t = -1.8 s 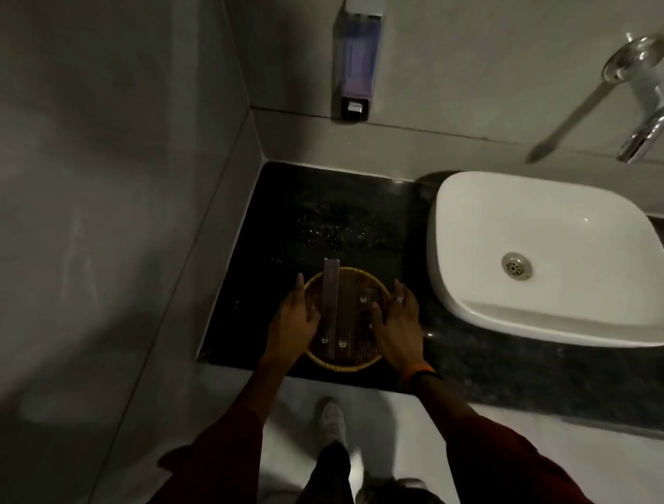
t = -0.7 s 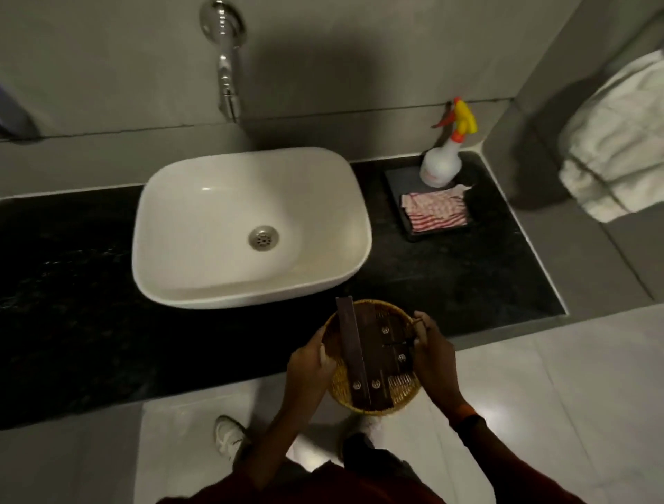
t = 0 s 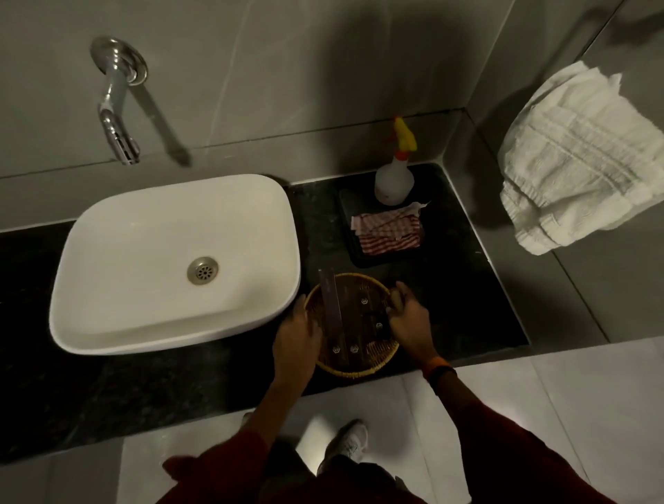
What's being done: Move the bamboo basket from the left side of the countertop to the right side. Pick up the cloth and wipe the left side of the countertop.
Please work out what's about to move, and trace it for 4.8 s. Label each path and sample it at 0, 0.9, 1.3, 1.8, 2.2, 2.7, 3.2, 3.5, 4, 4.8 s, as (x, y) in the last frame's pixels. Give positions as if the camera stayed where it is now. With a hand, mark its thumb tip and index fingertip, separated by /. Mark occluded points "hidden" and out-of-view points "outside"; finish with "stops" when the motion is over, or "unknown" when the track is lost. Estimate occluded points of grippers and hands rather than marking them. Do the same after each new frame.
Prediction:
red and white checked cloth: (388, 231) (386, 226) (338, 279) (62, 454) outside outside (61, 372) (72, 324) (25, 295) (19, 298)
left hand: (315, 326)/(304, 298) (374, 227)/(365, 220) (320, 281)/(313, 261) (39, 440)/(47, 423) outside outside (2, 414)/outside (2, 413)/outside outside (41, 302)/(44, 278)
right hand: (389, 310)/(398, 285) (397, 221)/(404, 211) (355, 282)/(351, 259) (41, 484)/(91, 419) outside (29, 376)/(46, 367) (26, 372)/(80, 346) (45, 329)/(82, 299) outside/(22, 274) (10, 390)/(57, 342)

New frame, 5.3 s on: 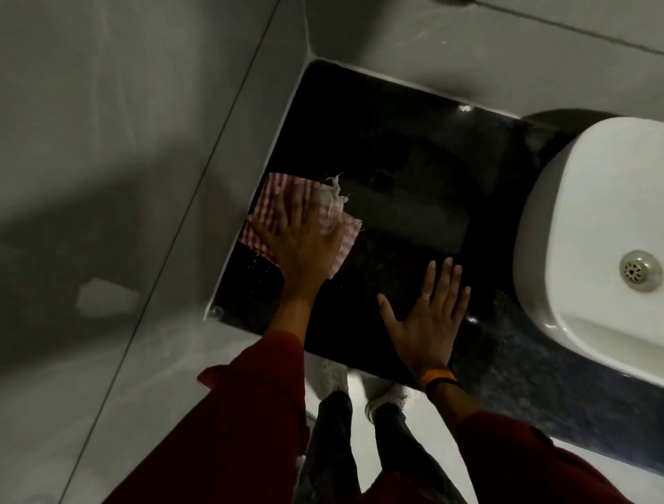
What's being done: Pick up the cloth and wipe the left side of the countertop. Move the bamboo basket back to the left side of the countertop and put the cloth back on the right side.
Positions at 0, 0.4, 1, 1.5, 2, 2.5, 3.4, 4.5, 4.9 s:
red and white checked cloth: (301, 223) (276, 286) (307, 298) (403, 352) (398, 336) (397, 268) (407, 174) stops
left hand: (339, 218)/(313, 188) (314, 271)/(275, 253) (251, 254)/(237, 233) (321, 271)/(311, 241) (331, 271)/(323, 239) (332, 265)/(325, 232) (337, 277)/(326, 244) outside outside
right hand: (384, 294)/(439, 265) (381, 297)/(438, 267) (260, 344)/(254, 306) (385, 398)/(370, 366) (390, 276)/(384, 274) (361, 283)/(373, 247) (401, 328)/(433, 291) outside outside

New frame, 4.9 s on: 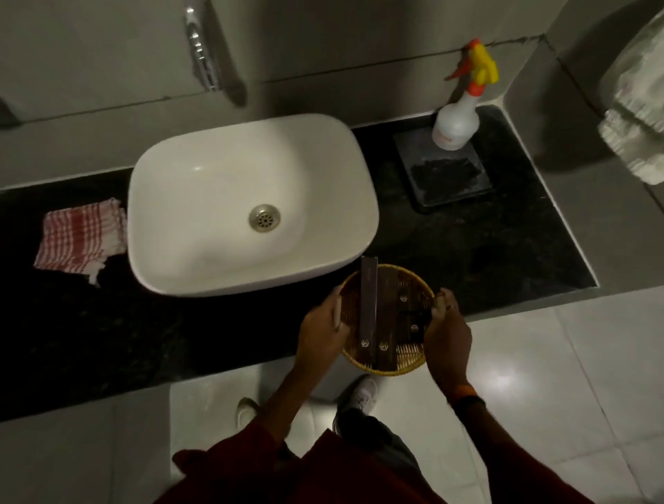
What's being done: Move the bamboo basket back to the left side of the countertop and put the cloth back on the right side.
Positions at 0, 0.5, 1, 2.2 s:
round bamboo basket with toiletries: (386, 319) (61, 382) outside (10, 328)
red and white checked cloth: (81, 239) (81, 239) (81, 239) (128, 161)
left hand: (343, 322)/(342, 284) (96, 386)/(89, 354) (22, 344)/(12, 315) (87, 138)/(86, 133)
right hand: (437, 304)/(437, 294) (187, 341)/(198, 319) (102, 299)/(118, 286) (178, 171)/(161, 162)

